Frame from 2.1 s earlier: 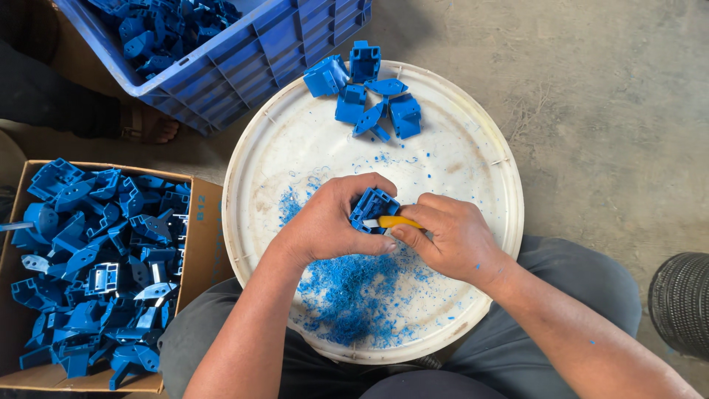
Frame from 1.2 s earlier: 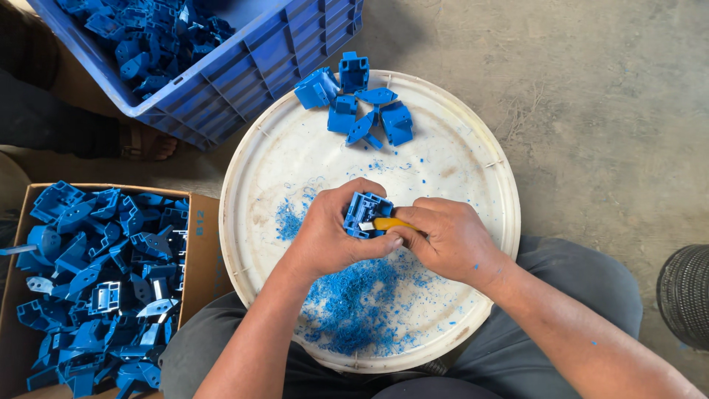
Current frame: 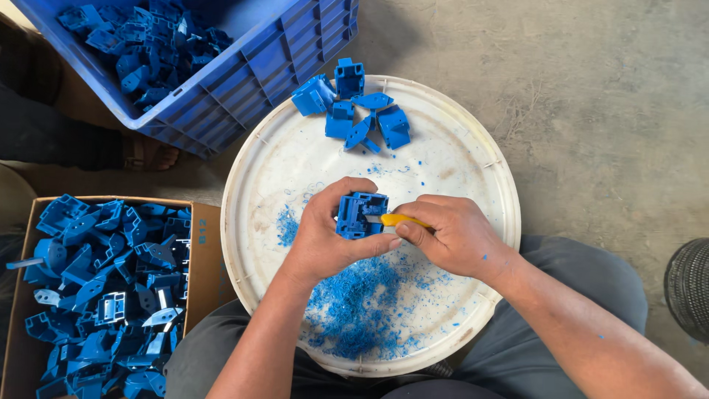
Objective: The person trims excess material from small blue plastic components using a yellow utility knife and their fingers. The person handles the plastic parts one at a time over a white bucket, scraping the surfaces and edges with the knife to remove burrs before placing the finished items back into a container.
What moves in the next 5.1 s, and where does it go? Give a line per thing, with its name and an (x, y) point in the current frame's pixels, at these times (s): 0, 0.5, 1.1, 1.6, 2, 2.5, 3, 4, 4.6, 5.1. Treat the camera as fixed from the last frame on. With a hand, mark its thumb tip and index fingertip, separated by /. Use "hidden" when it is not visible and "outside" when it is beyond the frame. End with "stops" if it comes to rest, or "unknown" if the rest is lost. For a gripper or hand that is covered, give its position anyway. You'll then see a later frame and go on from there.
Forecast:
left hand: (397, 243)/(377, 198) (398, 246)/(378, 200) (395, 246)/(378, 202) (396, 235)/(376, 199) (397, 231)/(375, 198) (382, 231)/(375, 196) (382, 232)/(377, 202) (381, 233)/(377, 202) (382, 234)/(373, 202) (402, 231)/(372, 198)

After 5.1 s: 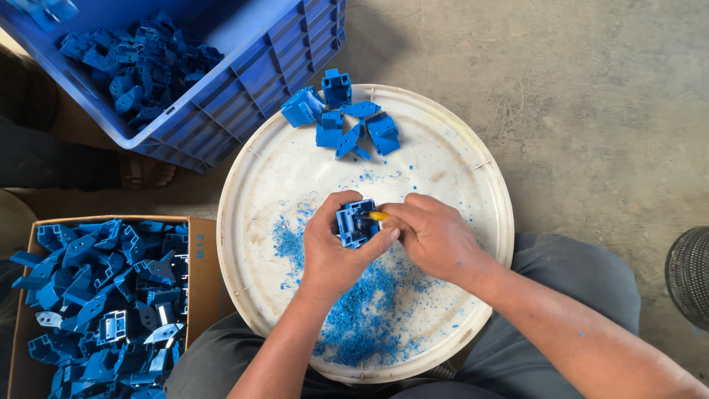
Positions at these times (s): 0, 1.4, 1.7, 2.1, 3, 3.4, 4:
right hand: (394, 225)/(383, 211) (397, 227)/(389, 219) (396, 231)/(386, 221) (396, 227)/(388, 224) (396, 230)/(385, 213) (400, 231)/(385, 211) (393, 232)/(391, 231)

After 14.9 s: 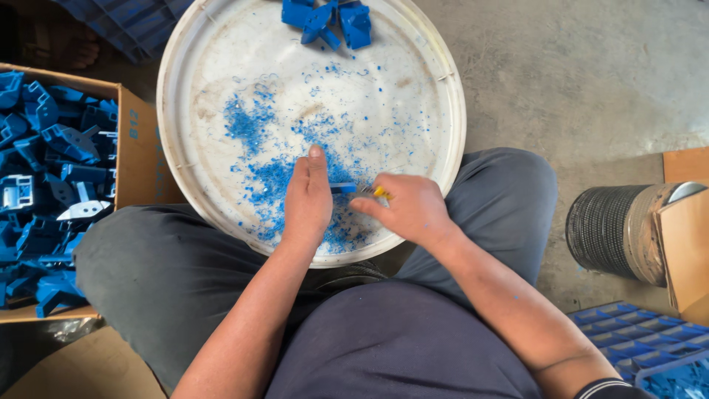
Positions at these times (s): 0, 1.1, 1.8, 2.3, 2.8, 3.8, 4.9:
yellow utility knife: (381, 193) (383, 188) (395, 166) (375, 185) (407, 91) (393, 122) (373, 129)
blue plastic housing: (340, 187) (341, 202) outside hidden hidden hidden hidden
blue plastic housing: (354, 24) (354, 24) (354, 24) (354, 24) (354, 24) (336, 102) (347, 133)
left hand: (315, 148)/(326, 172) (322, 160)/(348, 177) outside (3, 135)/(4, 125) (335, 132)/(318, 119) (323, 81)/(342, 95) (340, 97)/(341, 132)
right hand: (355, 207)/(377, 198) (351, 201)/(352, 182) (372, 175)/(369, 156) (366, 203)/(357, 175) (386, 100)/(392, 80) (374, 140)/(364, 108) (340, 184)/(362, 135)

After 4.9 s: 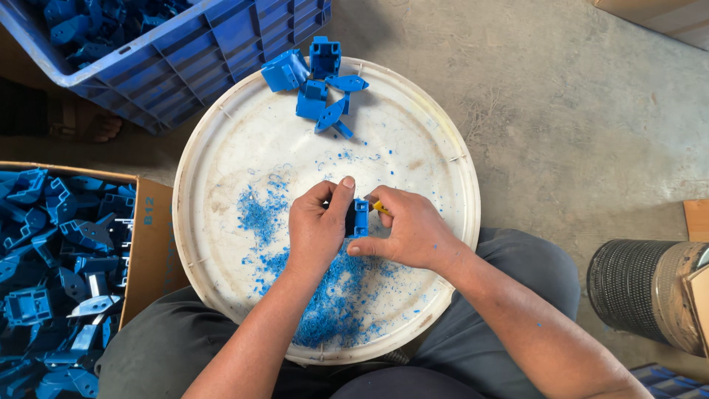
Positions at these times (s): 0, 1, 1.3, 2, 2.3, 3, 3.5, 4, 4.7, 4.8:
yellow utility knife: (379, 206) (378, 211) (375, 216) (374, 222) (372, 229) (370, 240) (389, 208) (385, 209) stops
left hand: (350, 179)/(350, 207) (349, 181)/(349, 211) (349, 182)/(349, 212) (349, 184)/(348, 213) (348, 184)/(347, 214) (342, 183)/(343, 212) (333, 176)/(351, 198) (339, 180)/(351, 210) stops
right hand: (349, 258)/(369, 209) (347, 259)/(375, 218) (345, 258)/(377, 224) (344, 255)/(379, 231) (343, 255)/(378, 239) (341, 248)/(379, 248) (363, 220)/(377, 213) (353, 236)/(379, 213) stops

